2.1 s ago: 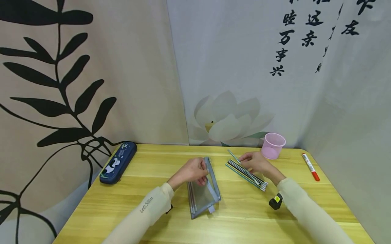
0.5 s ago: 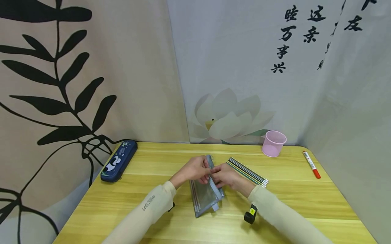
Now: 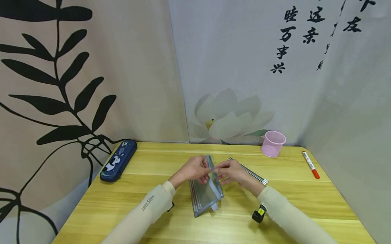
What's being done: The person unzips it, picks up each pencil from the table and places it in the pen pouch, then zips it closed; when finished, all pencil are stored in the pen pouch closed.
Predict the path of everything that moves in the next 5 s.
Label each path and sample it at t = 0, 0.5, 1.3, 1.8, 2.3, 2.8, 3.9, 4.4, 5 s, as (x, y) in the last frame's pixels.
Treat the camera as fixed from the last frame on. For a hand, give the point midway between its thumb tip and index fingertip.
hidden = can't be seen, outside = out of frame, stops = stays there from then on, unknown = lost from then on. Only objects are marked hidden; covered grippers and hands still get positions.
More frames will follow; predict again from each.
yellow pencil: (250, 169) (250, 169) (250, 169) (250, 169) (250, 169) (251, 169) (249, 168) (231, 175) (217, 181)
right hand: (212, 169) (229, 161) (242, 161) (242, 163) (242, 164) (241, 165) (240, 163) (224, 169) (210, 173)

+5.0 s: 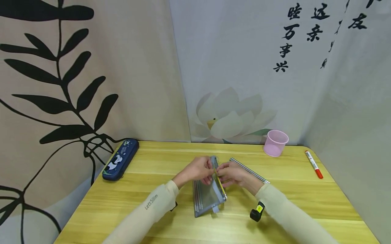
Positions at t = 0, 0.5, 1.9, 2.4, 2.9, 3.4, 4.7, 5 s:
right hand: (212, 173) (210, 172) (240, 163) (244, 163) (244, 164) (244, 166) stops

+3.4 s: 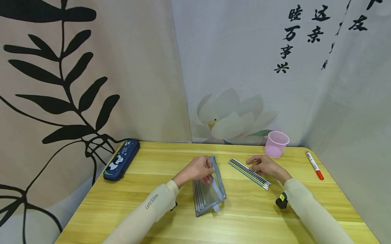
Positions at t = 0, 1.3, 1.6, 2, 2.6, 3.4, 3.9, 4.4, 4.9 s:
gray pencil: (252, 171) (255, 170) (256, 169) (251, 171) (233, 180) (221, 182) hidden hidden hidden
right hand: (245, 167) (248, 167) (248, 167) (241, 167) (225, 174) (214, 172) (211, 172) (220, 168) (235, 163)

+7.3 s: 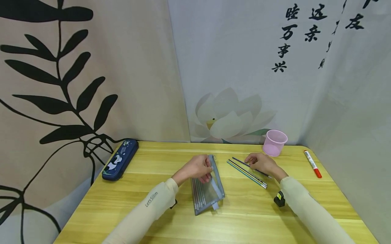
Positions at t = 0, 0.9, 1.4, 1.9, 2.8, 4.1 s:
dark blue pencil: (252, 168) (250, 168) (237, 168) (224, 179) hidden hidden
right hand: (244, 164) (242, 164) (231, 163) (217, 173) (205, 172) (236, 163)

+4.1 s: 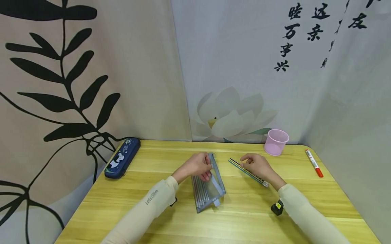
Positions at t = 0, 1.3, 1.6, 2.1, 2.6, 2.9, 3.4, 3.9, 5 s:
black pencil: (249, 171) (249, 171) (249, 171) (251, 170) (254, 169) (254, 168) (254, 166) (243, 167) (219, 179)
right hand: (237, 162) (241, 167) (242, 166) (243, 166) (245, 165) (246, 165) (246, 161) (235, 161) (211, 168)

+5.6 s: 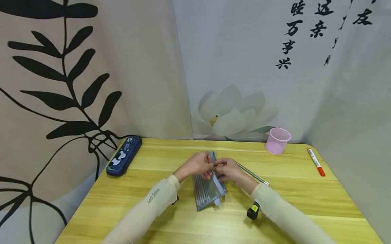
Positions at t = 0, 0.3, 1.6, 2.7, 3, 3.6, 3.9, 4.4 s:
yellow pencil: (250, 171) (250, 171) (250, 171) (253, 170) (254, 171) (255, 169) (253, 168) (239, 169)
right hand: (211, 167) (218, 163) (241, 164) (242, 164) (243, 165) (244, 164) (242, 161) (230, 161)

